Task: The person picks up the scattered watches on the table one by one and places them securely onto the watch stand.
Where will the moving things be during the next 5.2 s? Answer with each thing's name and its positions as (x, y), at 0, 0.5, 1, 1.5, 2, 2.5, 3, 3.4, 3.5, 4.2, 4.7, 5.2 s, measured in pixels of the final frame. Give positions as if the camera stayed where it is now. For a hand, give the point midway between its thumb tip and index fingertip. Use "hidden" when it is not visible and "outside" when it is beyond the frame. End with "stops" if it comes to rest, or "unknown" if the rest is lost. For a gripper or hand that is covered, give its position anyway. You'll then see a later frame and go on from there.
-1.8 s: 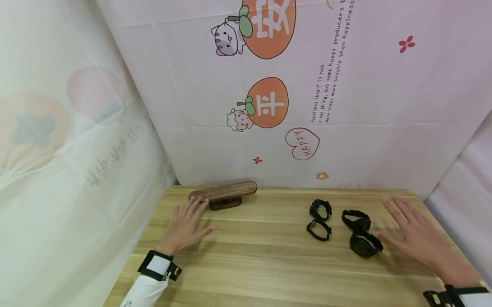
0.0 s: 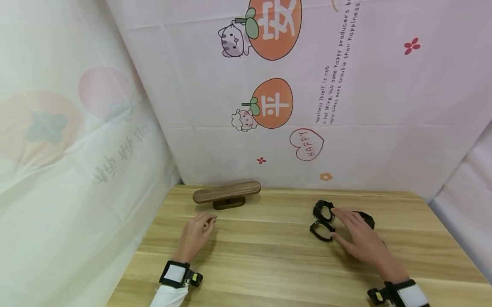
left hand: (220, 219) (224, 218) (219, 214) (212, 208) (208, 206) (202, 202) (200, 199) (199, 196) (199, 196) (200, 197) (203, 198) (206, 199)
right hand: (336, 222) (315, 221) (301, 218) (288, 213) (278, 207) (271, 199) (268, 192) (267, 191) stops

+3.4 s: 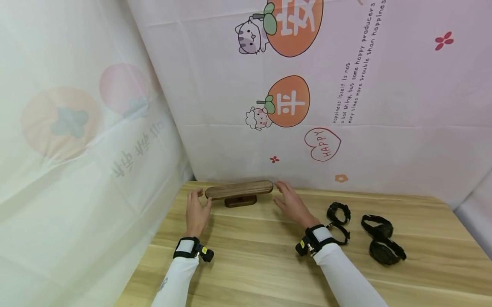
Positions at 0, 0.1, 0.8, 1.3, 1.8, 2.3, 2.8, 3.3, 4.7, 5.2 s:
wooden T-shaped watch stand: (240, 190) (240, 190) (240, 191) (240, 193) (242, 194) (245, 196) (248, 198) (256, 200) (275, 209) (280, 212)
left hand: (212, 194) (211, 194) (212, 194) (216, 196) (218, 197) (221, 198) (224, 199) (231, 201) (249, 207) (254, 208)
right hand: (279, 191) (279, 190) (277, 189) (279, 188) (277, 190) (280, 192) (284, 195) (292, 198) (314, 211) (320, 213)

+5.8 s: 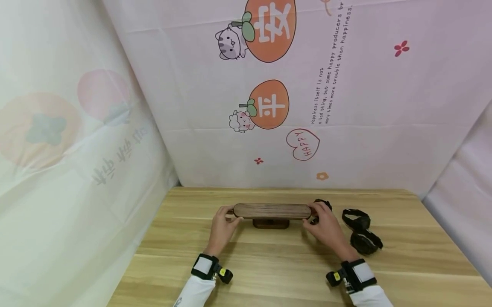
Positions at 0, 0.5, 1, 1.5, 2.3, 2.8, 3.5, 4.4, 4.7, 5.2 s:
slim black watch with glossy round face: (314, 222) (314, 222) (315, 226) (316, 226) (316, 225) (317, 222) (317, 216) (319, 213) (318, 212) (313, 211)
right hand: (310, 212) (318, 218) (317, 223) (317, 224) (316, 223) (317, 219) (320, 215) (324, 213) (323, 212) (318, 212)

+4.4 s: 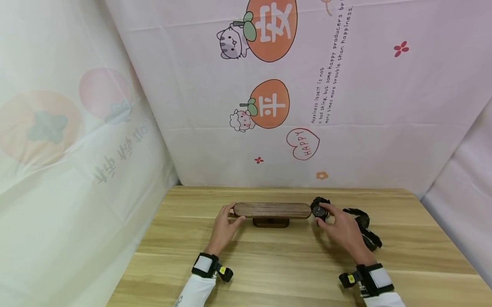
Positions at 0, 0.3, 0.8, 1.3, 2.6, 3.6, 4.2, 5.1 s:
slim black watch with glossy round face: (319, 211) (318, 211) (313, 210) (311, 209) (305, 209) (301, 209) (295, 209) (291, 209)
right hand: (324, 212) (323, 211) (318, 211) (316, 210) (310, 209) (305, 210) (299, 210) (295, 209)

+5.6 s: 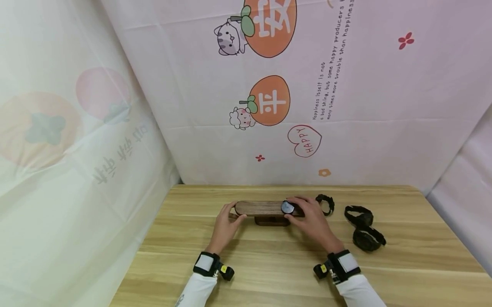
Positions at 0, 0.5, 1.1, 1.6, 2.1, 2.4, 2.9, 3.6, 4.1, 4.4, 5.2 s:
right hand: (292, 208) (290, 208) (287, 208) (286, 209) (287, 209) (288, 209) (313, 200) (325, 201) stops

